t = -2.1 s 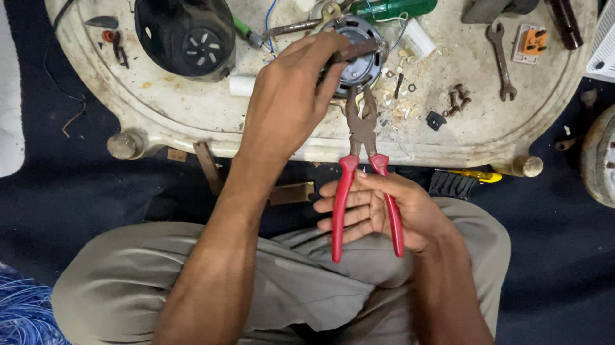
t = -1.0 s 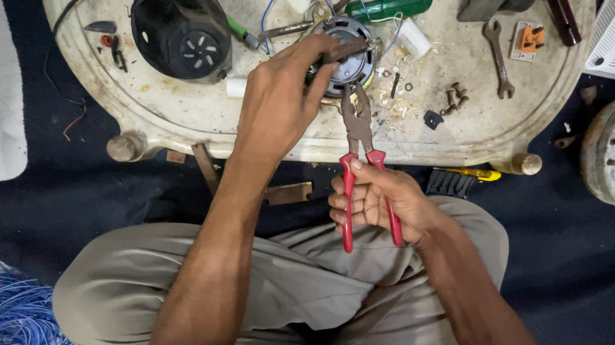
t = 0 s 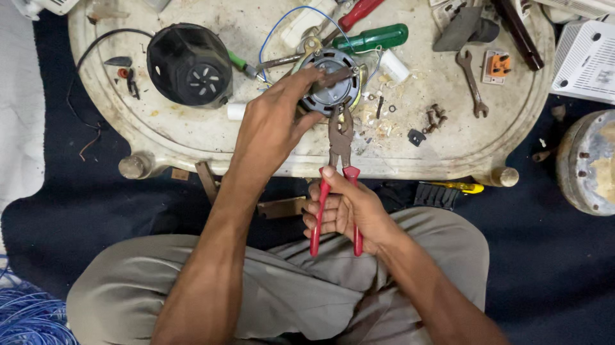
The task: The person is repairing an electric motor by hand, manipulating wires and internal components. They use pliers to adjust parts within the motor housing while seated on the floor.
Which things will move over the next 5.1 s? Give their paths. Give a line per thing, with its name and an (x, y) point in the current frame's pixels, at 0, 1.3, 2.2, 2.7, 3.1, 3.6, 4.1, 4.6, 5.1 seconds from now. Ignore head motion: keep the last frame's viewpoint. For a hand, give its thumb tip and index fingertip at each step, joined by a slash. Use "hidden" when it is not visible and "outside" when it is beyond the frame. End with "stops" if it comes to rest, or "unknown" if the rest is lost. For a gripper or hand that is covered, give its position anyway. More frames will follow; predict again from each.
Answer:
red-handled pliers: (339, 163) (333, 140) (372, 149) (377, 146) (377, 144) (356, 149) (347, 149) (335, 140) (330, 140)
round metal electric motor: (329, 81) (323, 54) (336, 51) (339, 54) (330, 59) (323, 59) (326, 56) (319, 45) (316, 47)
left hand: (322, 117)/(317, 70) (318, 97)/(301, 57) (326, 104)/(309, 48) (328, 109)/(313, 53) (322, 112)/(307, 55) (313, 111)/(302, 61) (319, 106)/(302, 55) (320, 96)/(298, 54) (317, 93)/(292, 50)
right hand: (331, 168)/(317, 196) (324, 149)/(288, 169) (380, 179)/(347, 186) (385, 175)/(358, 187) (381, 169)/(359, 188) (355, 170)/(349, 190) (338, 167)/(329, 189) (324, 154)/(311, 174) (324, 153)/(295, 169)

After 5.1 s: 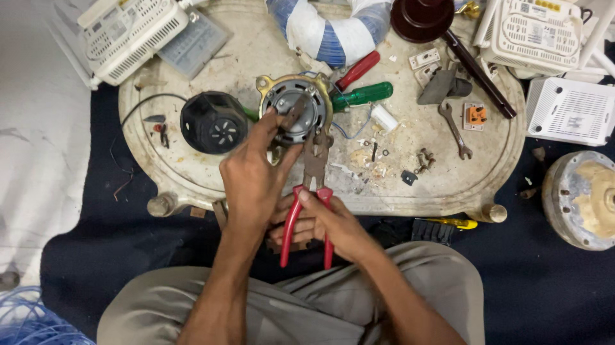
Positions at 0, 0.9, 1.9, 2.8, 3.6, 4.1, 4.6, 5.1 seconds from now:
red-handled pliers: (313, 182) (360, 193) (336, 194) (335, 195) (339, 198) (339, 194) (338, 194) (376, 173)
round metal electric motor: (294, 111) (308, 124) (309, 137) (313, 132) (315, 131) (316, 127) (316, 131) (320, 144)
left hand: (297, 145)/(275, 114) (299, 153)/(292, 132) (302, 141)/(300, 123) (303, 164)/(304, 129) (307, 164)/(303, 123) (311, 160)/(304, 125) (315, 159)/(302, 131) (308, 143)/(316, 128)
right hand: (307, 193)/(284, 208) (362, 209)/(347, 224) (337, 203)/(331, 229) (333, 203)/(326, 228) (339, 207)/(331, 234) (339, 203)/(326, 230) (337, 204)/(318, 221) (371, 177)/(342, 189)

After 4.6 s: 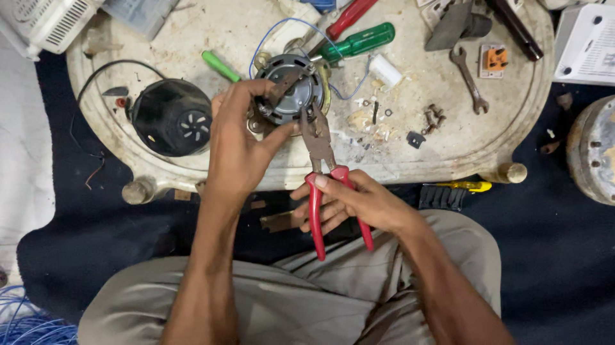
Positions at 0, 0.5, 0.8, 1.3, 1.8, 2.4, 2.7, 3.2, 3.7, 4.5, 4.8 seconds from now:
red-handled pliers: (324, 165) (367, 138) (342, 162) (329, 175) (328, 175) (323, 169) (314, 170) (297, 169) (320, 170) (366, 153) (361, 149)
round metal electric motor: (289, 91) (295, 108) (294, 110) (291, 108) (291, 106) (287, 101) (283, 103) stops
left hand: (292, 127)/(272, 93) (280, 108)/(288, 88) (281, 102)/(294, 83) (278, 96)/(289, 78) (276, 94)/(285, 78) (286, 114)/(276, 78) (285, 110)/(271, 80) (290, 110)/(274, 83) stops
right hand: (322, 178)/(303, 197) (361, 145)/(328, 159) (338, 175)/(316, 190) (329, 193)/(319, 210) (331, 187)/(320, 215) (321, 183)/(310, 204) (308, 179)/(294, 202) (288, 171)/(263, 190) (312, 179)/(292, 196) (364, 168)/(359, 190) (366, 161)/(369, 189)

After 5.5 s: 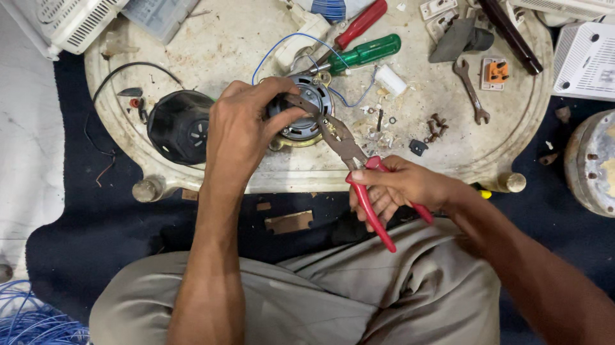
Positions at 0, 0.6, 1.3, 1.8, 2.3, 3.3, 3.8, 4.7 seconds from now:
red-handled pliers: (357, 161) (344, 167) (315, 166) (322, 171) (343, 181) (340, 179) (332, 183) (313, 182)
left hand: (308, 114)/(293, 85) (306, 112)/(291, 86) (306, 109)/(291, 85) (310, 114)/(301, 86) (305, 111)/(310, 93) (306, 114)/(317, 98) (307, 113)/(314, 98) (306, 109)/(312, 93)
right hand: (358, 173)/(357, 204) (343, 181)/(332, 206) (309, 170)/(285, 188) (313, 179)/(288, 188) (342, 194)/(323, 214) (343, 192)/(332, 224) (331, 192)/(320, 221) (310, 187)/(286, 211)

